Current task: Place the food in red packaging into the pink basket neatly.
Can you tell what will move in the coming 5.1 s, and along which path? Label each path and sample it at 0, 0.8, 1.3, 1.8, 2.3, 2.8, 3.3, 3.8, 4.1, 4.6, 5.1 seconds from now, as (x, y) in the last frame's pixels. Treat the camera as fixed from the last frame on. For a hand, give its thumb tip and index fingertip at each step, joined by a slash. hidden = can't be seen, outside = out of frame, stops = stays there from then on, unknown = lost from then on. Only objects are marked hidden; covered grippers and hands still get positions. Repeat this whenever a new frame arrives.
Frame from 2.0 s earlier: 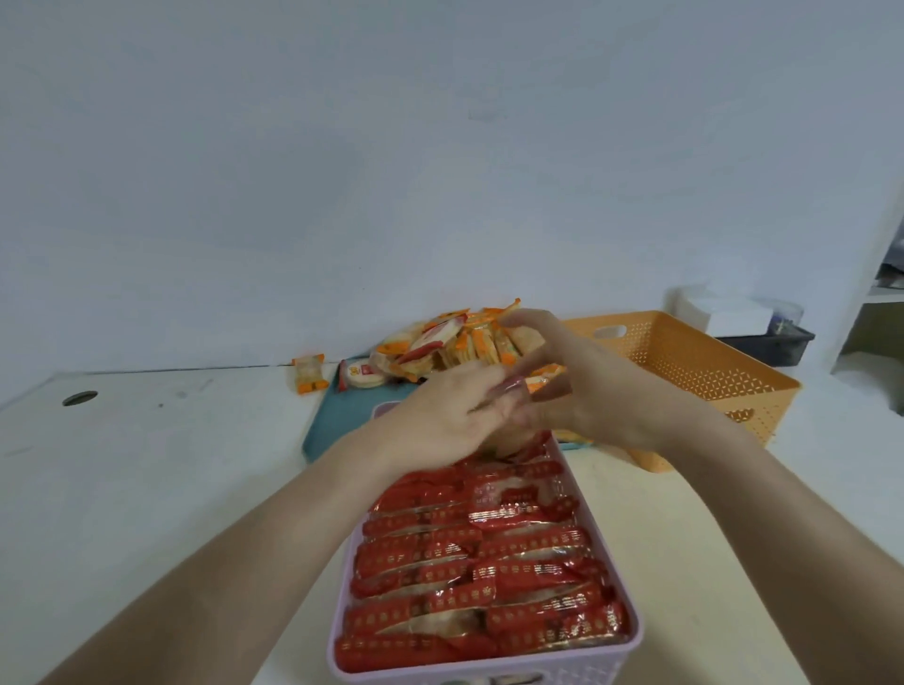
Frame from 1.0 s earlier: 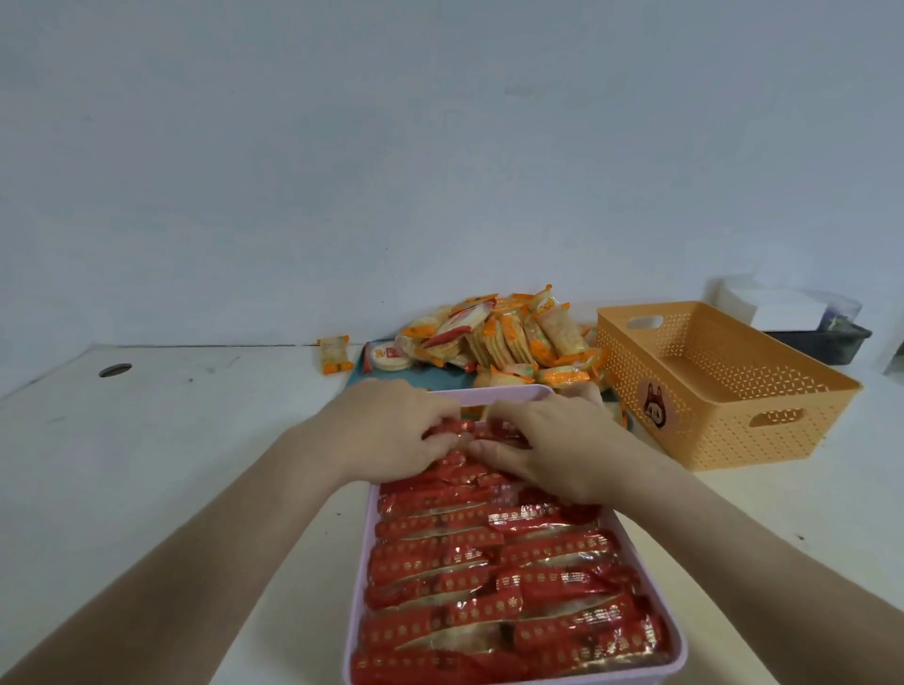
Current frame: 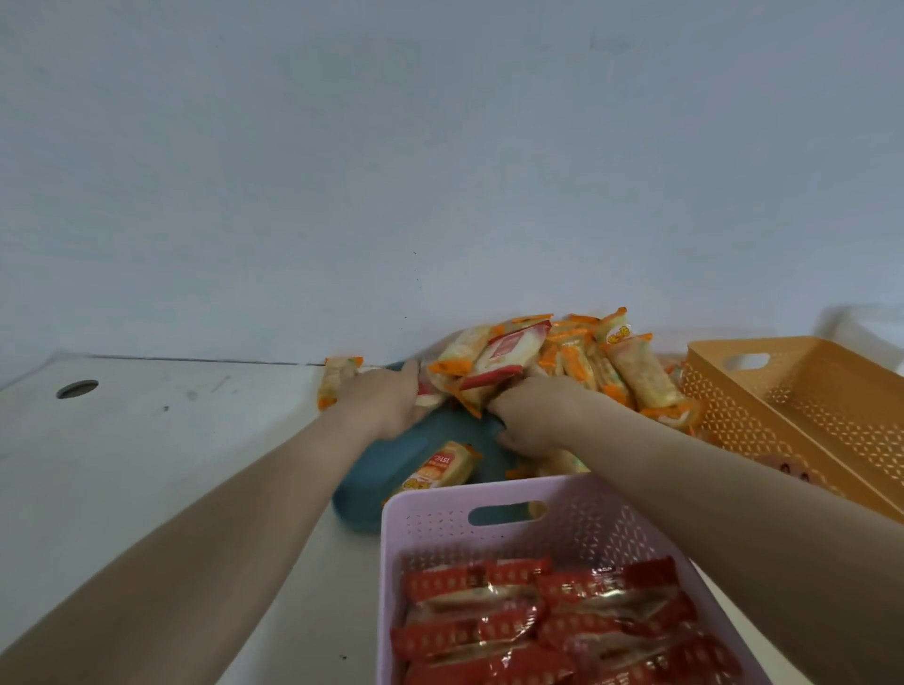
red-edged round cracker packet: (424, 388) (454, 457) (481, 518) (486, 552) (493, 570) (486, 555) (462, 548) stops
red-edged round cracker packet: (506, 354) (495, 375) (578, 509) (556, 550) (566, 578) (563, 572) (591, 571) (591, 571) (591, 571) hidden hidden
red-edged round cracker packet: hidden hidden (496, 453) (496, 453) (496, 453) (496, 453) (453, 409) (495, 372) (502, 383) (604, 487) (598, 514)
red-edged round cracker packet: hidden hidden hidden (412, 440) (412, 440) (412, 440) (407, 400) (402, 382) (431, 350) (586, 446) (594, 478)
left hand: (431, 405)/(412, 365) (485, 454)/(490, 416) (511, 525)/(499, 472) (510, 543)/(501, 502) (505, 511)/(488, 515) (505, 601)/(504, 520) (389, 407)/(407, 396) (378, 371)/(376, 379) (432, 283)/(433, 290) (617, 520)/(619, 401) (623, 486)/(627, 447)
right hand: (493, 429)/(500, 423) (467, 393)/(494, 408) (544, 500)/(588, 501) (530, 591)/(485, 495) (504, 526)/(496, 512) (534, 592)/(555, 563) (458, 437)/(446, 429) (511, 347)/(511, 335) (538, 369)/(505, 312) (606, 520)/(595, 460) (566, 563)/(544, 414)

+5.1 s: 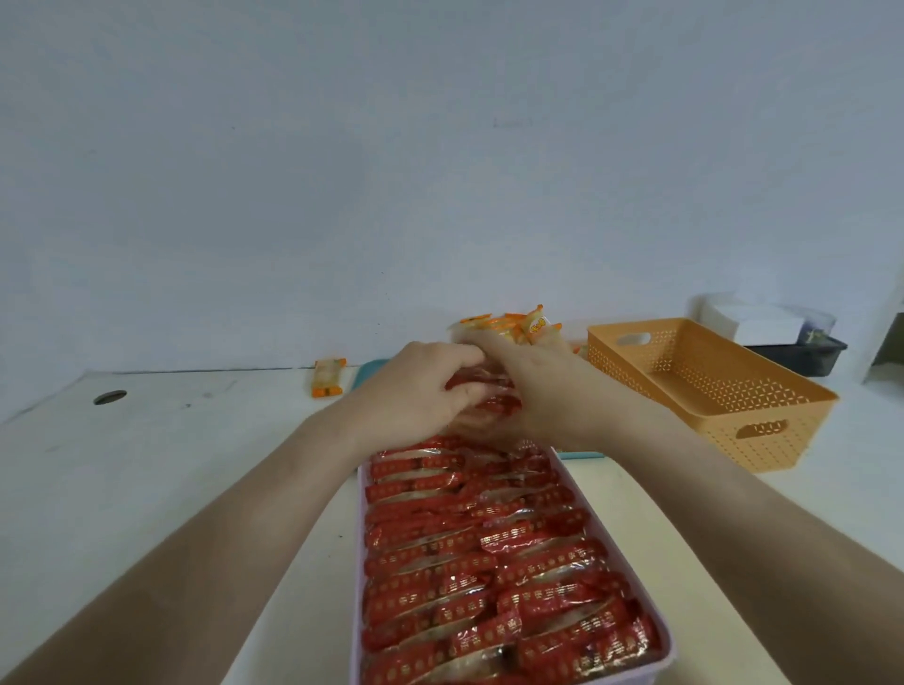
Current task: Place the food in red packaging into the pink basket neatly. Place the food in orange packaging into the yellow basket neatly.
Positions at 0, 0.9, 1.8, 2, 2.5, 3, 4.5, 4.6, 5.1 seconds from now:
pink perforated basket: (492, 558) (492, 558) (492, 558) (492, 558) (491, 541) (347, 487) (300, 430) stops
red-edged round cracker packet: (484, 405) (473, 434) (496, 442) (496, 442) (496, 442) hidden hidden hidden hidden
red-edged round cracker packet: (477, 381) (462, 420) (489, 429) (489, 429) (489, 429) hidden hidden hidden hidden
bunch of orange snack packets: hidden hidden (559, 416) (559, 416) (559, 416) (559, 416) (494, 391) (502, 386) (524, 371)
left hand: (495, 386)/(503, 370) (472, 429)/(478, 393) (489, 499)/(476, 433) (490, 502)/(477, 438) (392, 512)/(392, 469) (233, 454)/(240, 405) (440, 401)/(438, 391) (478, 395)/(445, 372) (516, 371)/(506, 362)
right hand: (459, 421)/(452, 351) (477, 444)/(473, 429) (504, 526)/(489, 485) (498, 519)/(489, 457) (578, 489)/(558, 463) (433, 428)/(430, 458) (478, 410)/(524, 350) (485, 397)/(529, 342) (511, 351)/(517, 345)

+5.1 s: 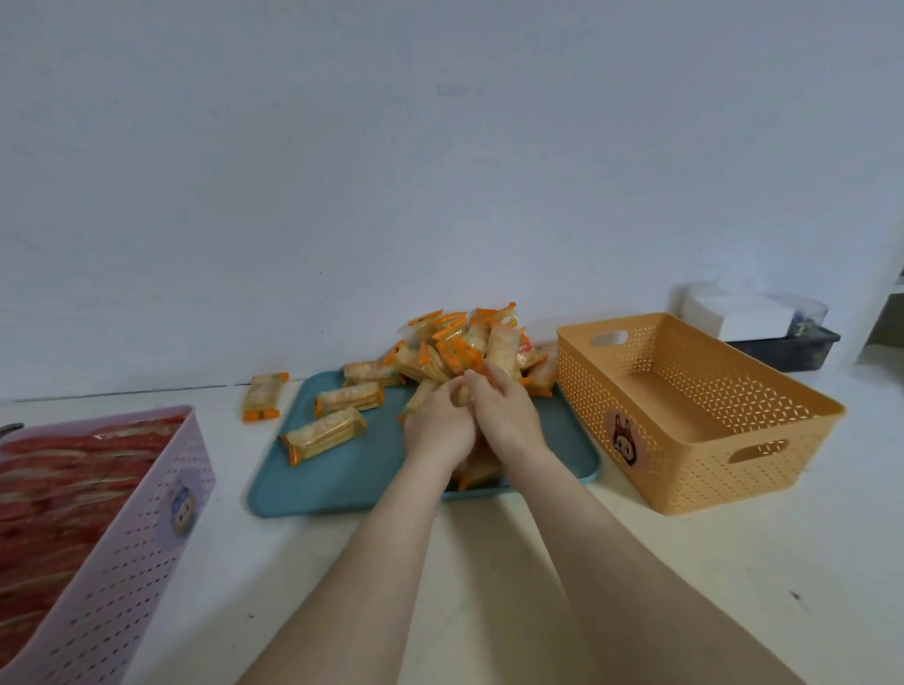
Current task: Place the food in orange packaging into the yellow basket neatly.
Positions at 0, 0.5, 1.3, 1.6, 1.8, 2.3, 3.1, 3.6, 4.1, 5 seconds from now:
yellow perforated basket: (688, 410) (688, 410) (688, 410) (720, 410) (754, 455) (748, 466) stops
bunch of orange snack packets: (477, 395) (498, 362) (711, 405) (722, 401) (754, 475) (754, 475) (754, 475) (754, 475) (754, 475) hidden
bunch of orange snack packets: (438, 353) (438, 353) (438, 353) (438, 353) (438, 353) (453, 377) (489, 277) (766, 448) (766, 448) hidden
bunch of orange snack packets: (325, 432) (325, 432) (325, 432) (325, 432) (325, 432) (325, 432) (325, 432) (325, 432) (367, 437) (728, 358)
left hand: (474, 387)/(466, 374) (503, 352)/(512, 321) (657, 392)/(625, 360) (666, 387)/(644, 357) (674, 418)/(647, 395) (444, 371)/(428, 359) (501, 258)/(498, 262) (570, 441)/(539, 387) (413, 454)/(357, 385) (717, 382)/(687, 278)
right hand: (464, 367)/(476, 355) (483, 319)/(472, 314) (683, 364)/(683, 365) (702, 367)/(686, 347) (616, 339)/(591, 323) (479, 361)/(525, 341) (490, 249)/(489, 246) (704, 354)/(691, 318) (493, 445)/(514, 396) (740, 342)/(736, 335)

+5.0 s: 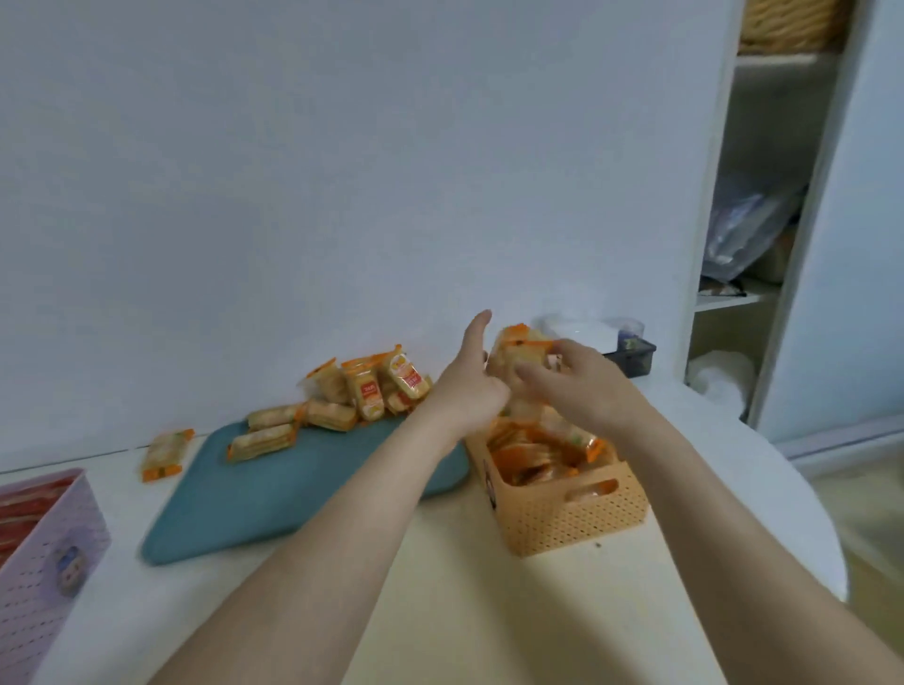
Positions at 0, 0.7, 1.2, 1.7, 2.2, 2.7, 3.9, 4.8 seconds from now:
yellow perforated basket: (558, 466) (465, 436) (344, 505) stops
bunch of orange snack packets: (520, 370) (460, 398) (334, 474) (332, 452) (323, 445) hidden hidden hidden
orange snack packet: hidden hidden hidden hidden (345, 506) (328, 513) (309, 555) (309, 555)
orange snack packet: hidden hidden hidden hidden hidden (376, 459) (371, 467) (375, 516)
left hand: (514, 388)/(495, 314) (391, 420)/(406, 377) (324, 499)/(324, 496) (344, 524)/(334, 526) (353, 522)/(368, 479) (348, 526)/(353, 489) (330, 491)/(337, 484) (334, 506)/(299, 553)
right hand: (519, 358)/(526, 353) (518, 405)/(521, 396) (381, 513)/(381, 481) (378, 491)/(330, 431) (353, 460)/(373, 409) (353, 513)/(384, 468) (342, 462)/(347, 420) (339, 496)/(363, 516)

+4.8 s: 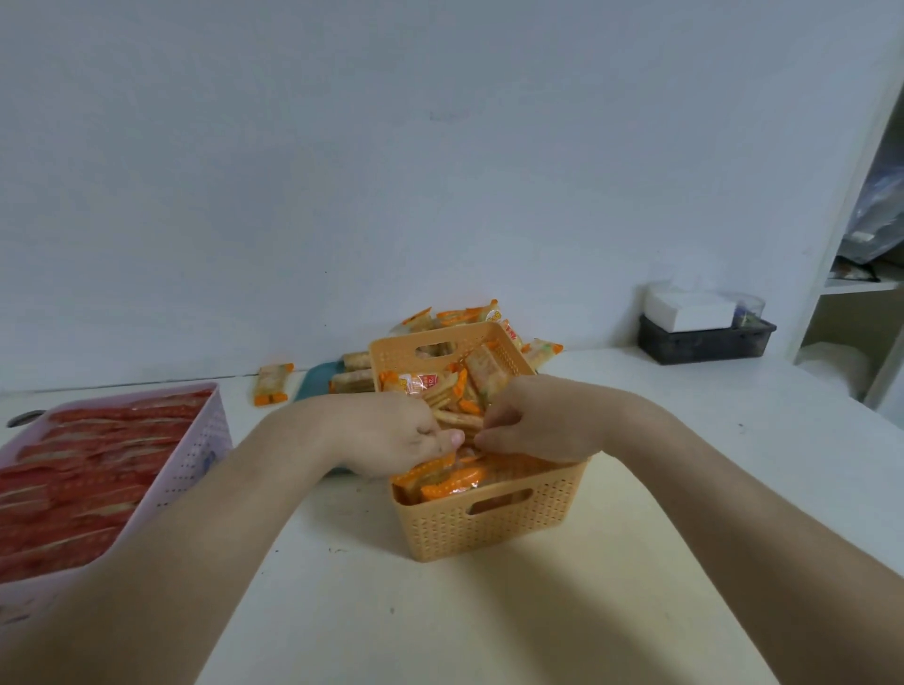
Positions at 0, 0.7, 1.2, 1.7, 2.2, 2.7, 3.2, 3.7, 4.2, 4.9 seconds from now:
orange snack packet: hidden hidden hidden hidden hidden hidden hidden hidden (410, 440) (427, 432)
left hand: (469, 441)/(435, 481) (448, 426)/(445, 435) (446, 442)/(482, 446) (474, 397)/(461, 387) (492, 446)/(490, 380) (501, 467)/(470, 470) (485, 441)/(467, 440) (475, 447)/(448, 472) (430, 410)/(416, 398) (444, 432)/(462, 421)
right hand: (469, 433)/(489, 456) (475, 416)/(477, 415) (482, 363)/(491, 366) (477, 391)/(524, 411) (482, 418)/(468, 375) (471, 421)/(483, 435) (472, 443)/(458, 440) (465, 446)/(474, 470) (459, 396)/(433, 386) (453, 415)/(453, 404)

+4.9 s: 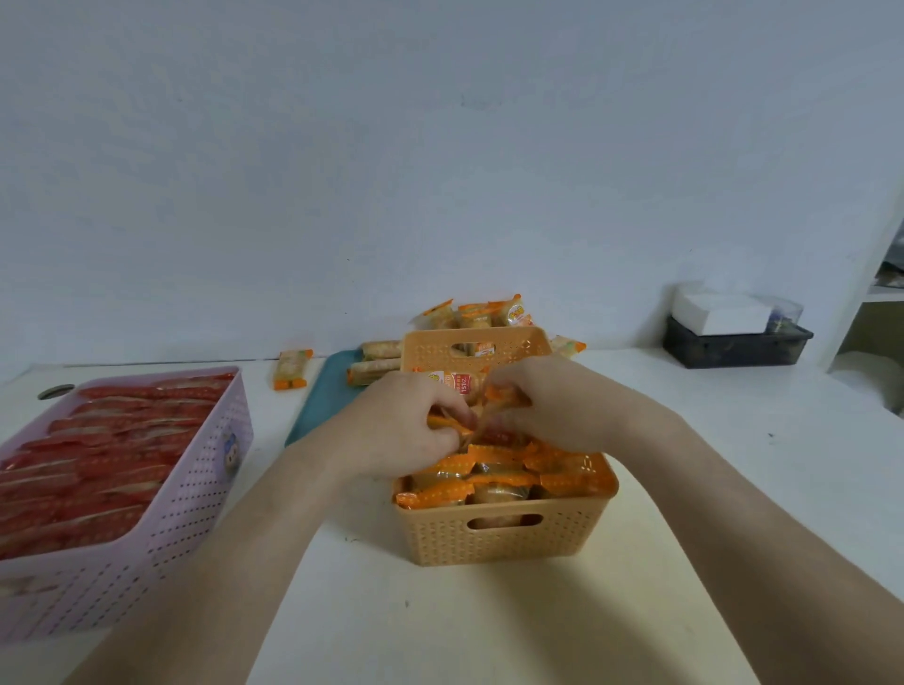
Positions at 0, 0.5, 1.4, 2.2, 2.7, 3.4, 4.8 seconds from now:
orange snack packet: (449, 428) (438, 452) stops
orange snack packet: (494, 410) (494, 420) (484, 432) (484, 432) (477, 418) (501, 431) (490, 433)
left hand: (466, 429)/(485, 419) (453, 447)/(474, 445) (492, 396)/(493, 406) (524, 399)/(524, 359) (446, 391)/(477, 364) (476, 415)/(507, 383) (469, 389)/(435, 422)
right hand: (476, 412)/(476, 401) (476, 401)/(476, 390) (517, 419)/(484, 366) (546, 418)/(511, 412) (464, 424)/(456, 403) (481, 437)/(474, 412) (477, 398)/(482, 372)

